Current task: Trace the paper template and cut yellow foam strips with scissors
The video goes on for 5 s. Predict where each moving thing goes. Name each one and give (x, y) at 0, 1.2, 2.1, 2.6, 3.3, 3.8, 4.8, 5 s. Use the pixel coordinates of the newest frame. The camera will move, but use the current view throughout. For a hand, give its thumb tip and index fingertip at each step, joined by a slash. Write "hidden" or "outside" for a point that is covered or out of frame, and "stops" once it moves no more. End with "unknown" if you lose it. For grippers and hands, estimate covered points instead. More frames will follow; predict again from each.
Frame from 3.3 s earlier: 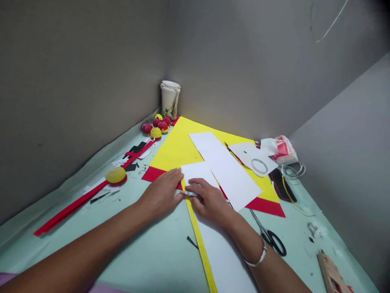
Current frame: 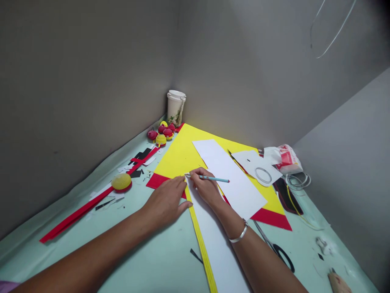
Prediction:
light blue pencil: (208, 178) (209, 182) (213, 192) (216, 198) (220, 208) (223, 215) (232, 236) (234, 242)
right hand: (194, 174)/(191, 178) (195, 179)/(193, 183) (198, 186)/(195, 190) (199, 192)/(197, 195) (202, 200)/(199, 203) (205, 207)/(202, 210) (211, 224)/(208, 228) (212, 228)/(209, 232)

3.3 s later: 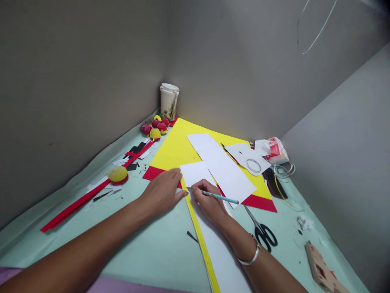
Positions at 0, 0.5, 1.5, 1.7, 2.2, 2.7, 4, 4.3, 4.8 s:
light blue pencil: (213, 195) (216, 201) (224, 219) (226, 223) (233, 235) (237, 241) (224, 290) outside outside
white paper sheet with folded end: (211, 234) (211, 234) (211, 234) (211, 234) (211, 234) (211, 234) (211, 234) (222, 223) (223, 224)
left hand: (186, 191)/(183, 177) (186, 191)/(184, 177) (186, 191)/(184, 175) (187, 191)/(183, 175) (188, 191)/(184, 175) (188, 191)/(184, 175) (188, 190)/(184, 176) (193, 198)/(192, 197) (201, 227)/(197, 215)
right hand: (196, 189)/(194, 192) (199, 195)/(196, 198) (204, 210)/(202, 213) (206, 213)/(203, 216) (210, 224)/(207, 227) (212, 228)/(209, 232) (210, 272)/(200, 262) (210, 272)/(200, 265) (212, 280)/(201, 269)

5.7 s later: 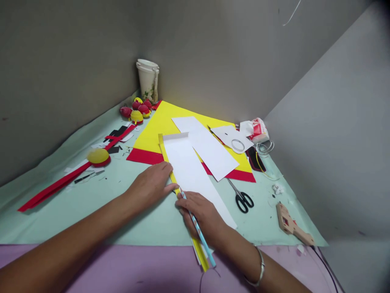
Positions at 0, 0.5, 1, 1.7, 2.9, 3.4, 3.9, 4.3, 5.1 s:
light blue pencil: (197, 226) (198, 227) (208, 244) (208, 245) (206, 196) (210, 205) (219, 225) (227, 239) (231, 260)
left hand: (176, 183)/(173, 174) (177, 185)/(172, 171) (180, 189)/(173, 172) (181, 196)/(173, 171) stops
right hand: (187, 212)/(175, 210) (186, 213)/(175, 209) (193, 229)/(183, 225) (192, 230)/(183, 224) (187, 188)/(183, 189) (191, 198)/(185, 199) (199, 215)/(191, 215) (203, 226)/(195, 226) (215, 258)/(207, 246)

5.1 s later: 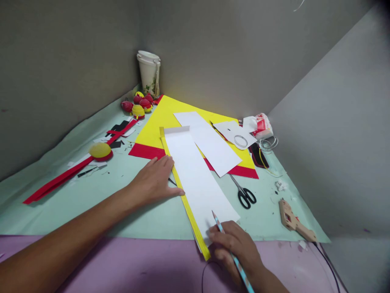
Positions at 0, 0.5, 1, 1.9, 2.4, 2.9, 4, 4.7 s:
light blue pencil: (233, 254) (210, 264) (209, 264) (196, 247) (197, 247) (199, 251) (231, 231) (221, 221)
long yellow strip: (180, 186) (180, 186) (180, 185) (176, 176) stops
white paper sheet with folded end: (196, 173) (196, 173) (194, 173) (190, 164) stops
left hand: (183, 191)/(176, 167) (184, 191)/(176, 167) (184, 191)/(176, 167) (179, 176)/(177, 182) (181, 196)/(178, 194) (185, 207)/(181, 193) (184, 209)/(181, 191) (184, 210)/(181, 192)
right hand: (217, 252)/(209, 240) (203, 262)/(196, 258) (201, 260)/(195, 262) (191, 233)/(184, 237) (190, 235)/(183, 237) (193, 242)/(185, 241) (206, 215)/(196, 209) (200, 208)/(196, 212)

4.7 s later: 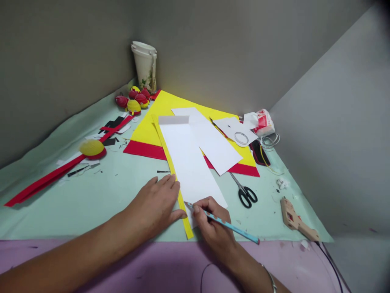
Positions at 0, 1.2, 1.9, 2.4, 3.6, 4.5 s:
light blue pencil: (221, 221) (232, 243) (243, 242) (234, 244) (235, 244) (194, 230)
left hand: (182, 211)/(179, 191) (182, 211)/(179, 189) (182, 211)/(179, 190) (182, 211)/(179, 190) (182, 211)/(180, 191) (159, 155)/(161, 153)
right hand: (199, 209)/(195, 212) (205, 228)/(203, 239) (212, 227)/(210, 237) (206, 231)/(205, 241) (208, 234)/(207, 245) (190, 234)/(187, 241)

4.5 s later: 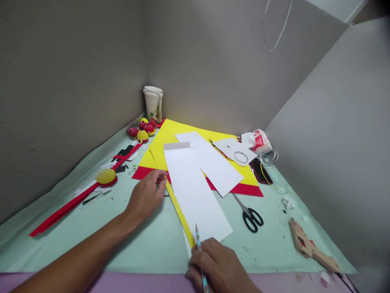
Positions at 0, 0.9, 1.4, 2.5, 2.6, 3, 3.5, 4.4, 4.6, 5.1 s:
light blue pencil: (200, 259) (202, 180) (200, 178) (199, 179) (199, 179) (199, 179) (199, 178) (199, 177) (199, 177) (202, 179)
left hand: (166, 180)/(168, 177) (171, 189)/(174, 185) stops
right hand: (197, 263)/(194, 272) (185, 179)/(183, 178) (184, 181)/(183, 184) (183, 182)/(181, 184) (183, 182)/(181, 184) (184, 182)/(182, 185) (184, 184)/(183, 187) (185, 185)/(184, 188) (184, 184)/(184, 188) (184, 179)/(182, 180)

